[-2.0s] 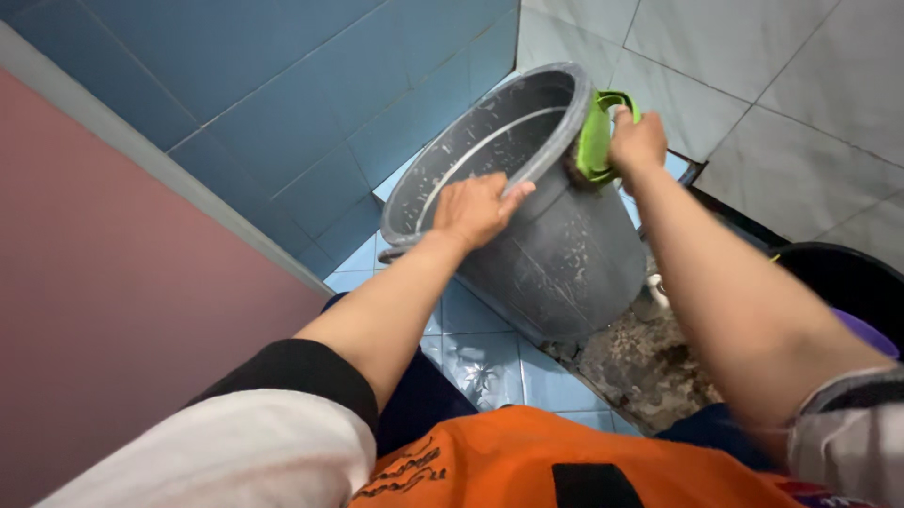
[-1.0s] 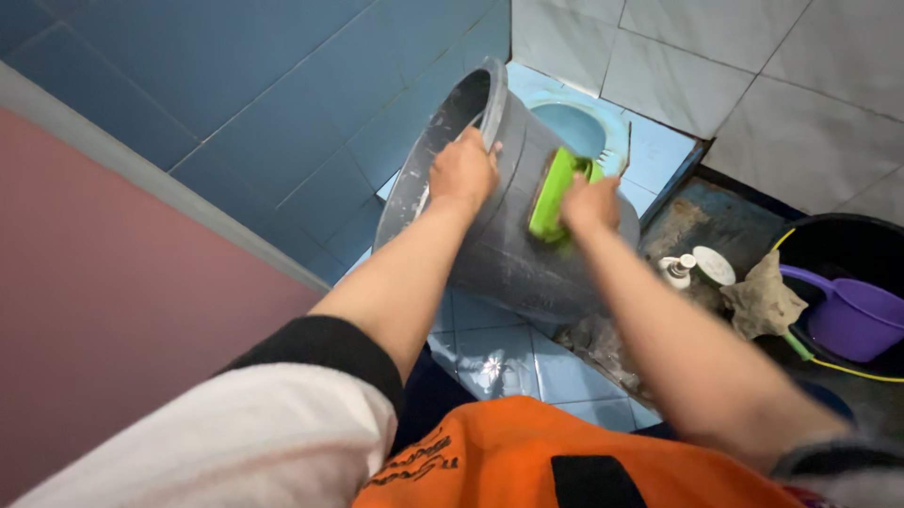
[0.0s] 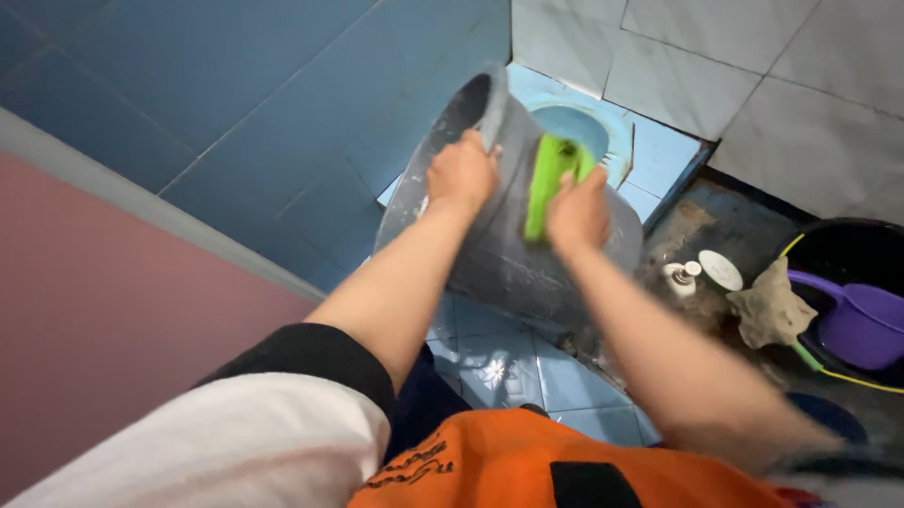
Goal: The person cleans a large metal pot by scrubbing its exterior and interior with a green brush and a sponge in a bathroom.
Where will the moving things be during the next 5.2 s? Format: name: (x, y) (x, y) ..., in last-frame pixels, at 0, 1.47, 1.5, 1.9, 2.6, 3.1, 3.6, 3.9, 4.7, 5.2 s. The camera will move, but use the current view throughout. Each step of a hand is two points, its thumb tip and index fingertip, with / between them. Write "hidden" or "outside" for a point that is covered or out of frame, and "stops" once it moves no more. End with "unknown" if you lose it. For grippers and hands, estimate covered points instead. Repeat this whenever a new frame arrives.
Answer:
large gray bucket with handles: (508, 206) (522, 209) (525, 209) (530, 201) (523, 202) (516, 216) (507, 196) (524, 205) (520, 212) (526, 203)
green scrub brush: (554, 183) (641, 242) (646, 244) (592, 296) (629, 249) (578, 243) (538, 229) (640, 276) (634, 257) (610, 301)
left hand: (498, 149)/(474, 148) (480, 147)/(457, 150) (480, 147)/(457, 150) (488, 140)/(468, 143) (491, 140)/(469, 142) (507, 138)/(481, 104) (504, 138)/(479, 130) (502, 138)/(471, 131) (502, 145)/(472, 135) (511, 139)/(480, 130)
right hand: (567, 181)/(595, 178) (657, 225)/(679, 233) (668, 230)/(691, 241) (626, 281)/(643, 290) (659, 240)/(675, 259) (596, 235)/(622, 241) (545, 239)/(570, 229) (663, 267)/(673, 278) (656, 234)/(651, 246) (654, 287)/(646, 300)

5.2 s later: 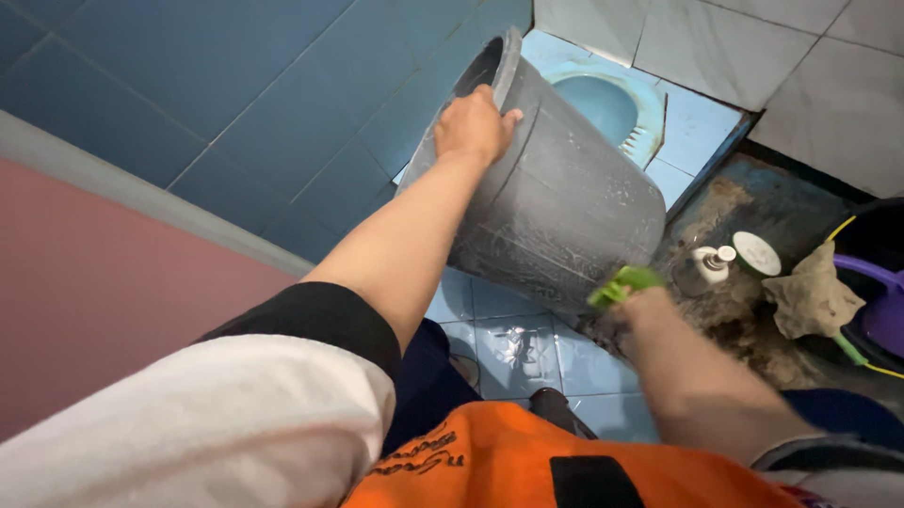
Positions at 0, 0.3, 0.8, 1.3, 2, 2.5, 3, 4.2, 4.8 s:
large gray bucket with handles: (534, 183) (529, 191) (527, 192) (531, 199) (507, 195) (503, 189) (506, 192) (503, 188) (511, 192)
green scrub brush: (623, 286) (651, 216) (625, 305) (637, 190) (575, 204) (576, 133) (575, 149) (567, 103) (622, 81)
left hand: (518, 115)/(487, 107) (521, 136)/(493, 121) (503, 131)/(471, 120) (534, 161)/(500, 140) (509, 142)/(499, 126) (524, 105)/(509, 140) (526, 105)/(516, 136) (515, 105)/(500, 130) (515, 128)/(507, 148)
right hand: (670, 273)/(661, 285) (678, 198)/(677, 212) (654, 304)/(637, 308) (669, 174)/(674, 188) (592, 191)/(604, 199) (589, 126)/(610, 120) (589, 150)/(618, 144) (583, 98)/(609, 94) (619, 47)/(651, 39)

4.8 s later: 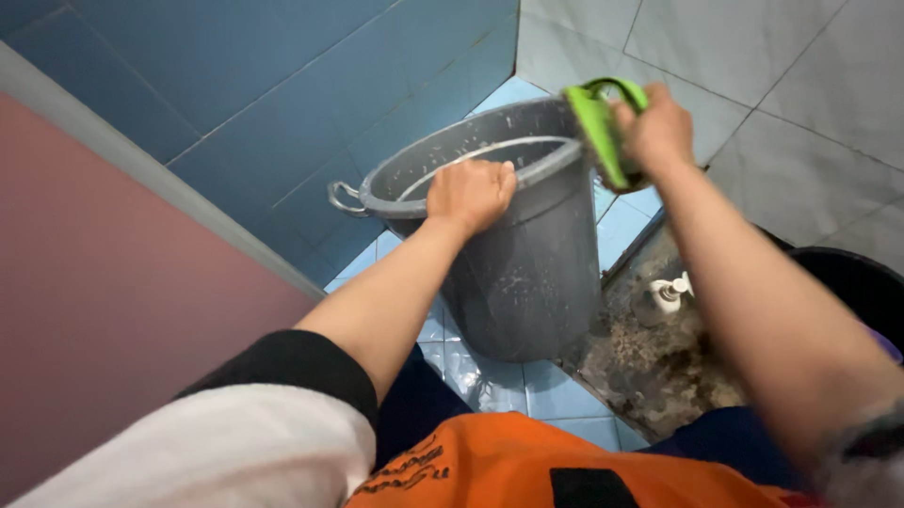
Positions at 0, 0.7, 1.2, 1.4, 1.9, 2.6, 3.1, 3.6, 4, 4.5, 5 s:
large gray bucket with handles: (501, 226) (494, 227) (501, 228) (491, 228) (500, 229) (483, 211) (487, 219) (495, 228) (506, 225) (493, 216) (499, 227)
green scrub brush: (606, 133) (570, 145) (645, 137) (584, 153) (624, 133) (497, 159) (519, 163) (508, 158) (594, 129) (526, 208) (566, 164)
left hand: (510, 167)/(499, 184) (504, 159)/(488, 177) (511, 167)/(498, 183) (494, 159)/(485, 173) (496, 170)/(492, 183) (493, 190)/(470, 184) (506, 207)/(471, 195) (509, 217)/(475, 206) (492, 217)/(472, 187) (535, 131)/(518, 157) (530, 161)/(504, 176)
right hand: (605, 103)/(633, 99) (581, 129)/(612, 118) (658, 107)/(658, 129) (598, 134)/(604, 146) (630, 96)/(653, 105) (508, 168)/(532, 150) (537, 151)/(563, 148) (521, 141)/(549, 134) (605, 95)/(628, 104) (522, 224)/(535, 218) (592, 140)/(611, 143)

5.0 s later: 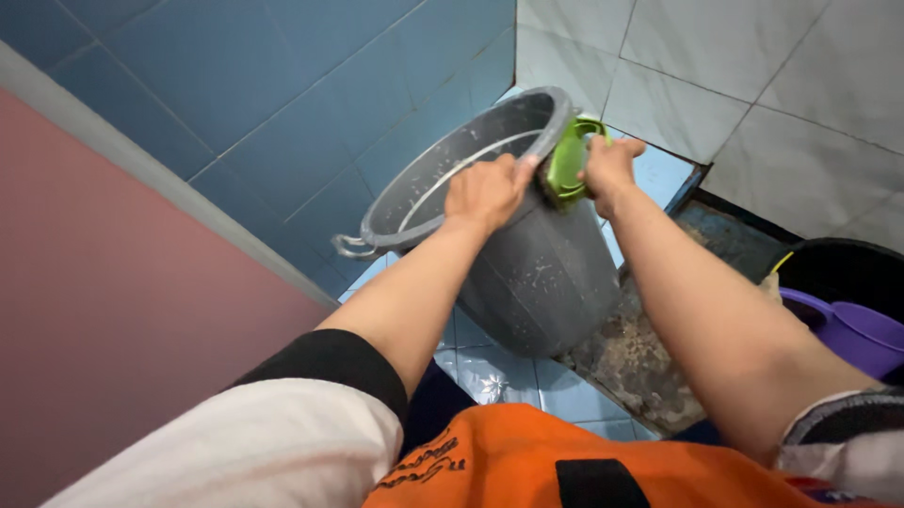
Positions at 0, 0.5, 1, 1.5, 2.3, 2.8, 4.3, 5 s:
large gray bucket with handles: (506, 226) (498, 221) (496, 222) (490, 225) (503, 230) (498, 227) (533, 237) (528, 246)
green scrub brush: (569, 162) (582, 217) (585, 246) (575, 248) (593, 163) (572, 211) (624, 133) (642, 150)
left hand: (532, 160)/(508, 176) (537, 158)/(504, 170) (537, 159)/(500, 169) (521, 160)/(488, 169) (527, 183)/(495, 189) (519, 169)/(485, 179) (452, 14)/(424, 14) (584, 156)/(564, 167)
right hand: (593, 137)/(613, 139) (602, 213)/(640, 212) (604, 238)/(634, 243) (591, 232)/(621, 235) (618, 150)/(637, 151) (593, 209)/(617, 203) (630, 140)/(624, 147) (642, 153)/(630, 154)

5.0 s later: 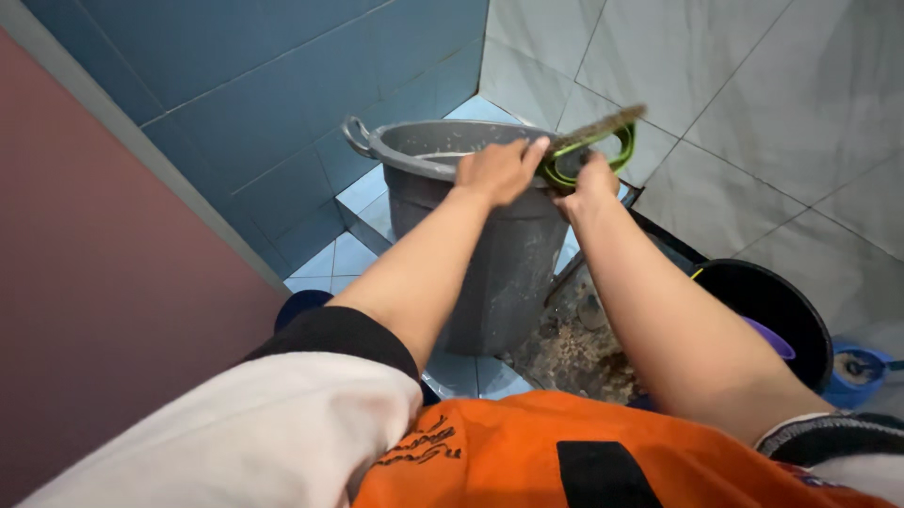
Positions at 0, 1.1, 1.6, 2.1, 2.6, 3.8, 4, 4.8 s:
large gray bucket with handles: (483, 233) (453, 218) (449, 220) (481, 218) (478, 218) (486, 235) (487, 233) (492, 242)
green scrub brush: (590, 148) (511, 247) (520, 238) (500, 217) (509, 218) (562, 188) (584, 243) (664, 144)
left hand: (542, 143)/(522, 155) (522, 150)/(496, 146) (515, 165)/(484, 151) (502, 147)/(478, 149) (482, 158)/(458, 159) (492, 182)/(455, 177) (490, 190)/(452, 185) (498, 220)/(475, 188)
right hand: (590, 151)/(579, 152) (522, 256)/(532, 261) (536, 241)/(544, 252) (511, 224)/(542, 215) (517, 226)/(551, 208) (585, 186)/(590, 183) (600, 229)/(596, 235) (680, 151)/(652, 130)

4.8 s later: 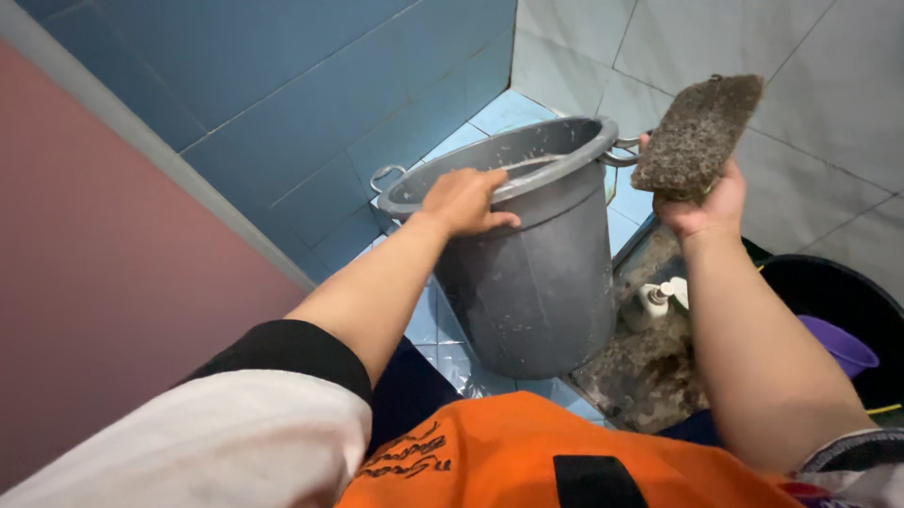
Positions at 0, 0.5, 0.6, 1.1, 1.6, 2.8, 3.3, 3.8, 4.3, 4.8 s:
large gray bucket with handles: (516, 243) (505, 229) (508, 232) (479, 231) (486, 229) (479, 229) (481, 227) (481, 228) (486, 228) (492, 229)
green scrub brush: (698, 138) (665, 160) (659, 168) (640, 199) (587, 218) (605, 222) (608, 227) (606, 223) (634, 212) (663, 195)
left hand: (518, 222)/(495, 190) (486, 209)/(477, 184) (499, 205)/(497, 173) (544, 194)/(525, 182) (550, 197)/(531, 189) (530, 181)/(507, 170) (527, 181)/(503, 171) (522, 181)/(500, 169) (535, 183)/(511, 174) (537, 185)/(512, 176)
right hand: (716, 146)/(684, 124) (683, 169)/(659, 150) (676, 176)/(655, 159) (655, 176)/(651, 185) (605, 208)/(638, 196) (606, 202)/(624, 178) (612, 208)/(625, 180) (611, 202)/(623, 170) (630, 193)/(653, 166) (664, 173)/(690, 151)

